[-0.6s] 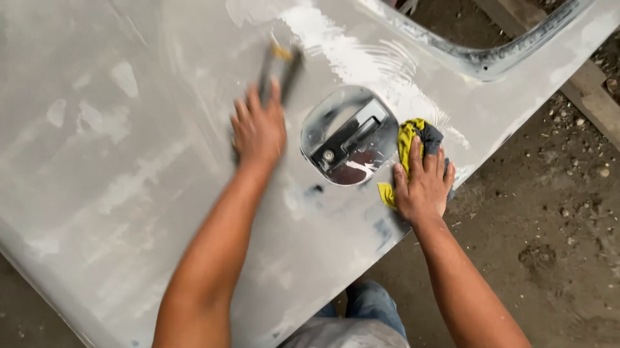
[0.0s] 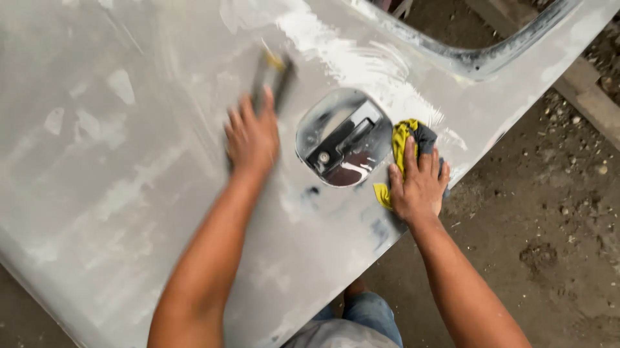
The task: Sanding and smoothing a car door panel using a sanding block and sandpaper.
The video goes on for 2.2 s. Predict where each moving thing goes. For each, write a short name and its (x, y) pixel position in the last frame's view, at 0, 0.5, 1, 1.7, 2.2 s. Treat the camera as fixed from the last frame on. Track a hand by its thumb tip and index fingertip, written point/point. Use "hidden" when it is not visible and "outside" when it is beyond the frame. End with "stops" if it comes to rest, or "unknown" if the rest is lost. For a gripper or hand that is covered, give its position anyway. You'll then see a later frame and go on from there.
long sanding block with dark sandpaper: (260, 110) (244, 80) (258, 121) (241, 98) (279, 165)
yellow and grey rag: (410, 158) (410, 158) (410, 158) (324, 214) (342, 193)
left hand: (272, 118)/(267, 89) (260, 91)/(253, 59) (265, 131)/(267, 103) (255, 106)/(250, 77) (283, 179)/(287, 148)
right hand: (393, 165)/(412, 136) (392, 166)/(413, 136) (393, 166)/(413, 138) (316, 229)/(318, 196) (343, 198)/(342, 184)

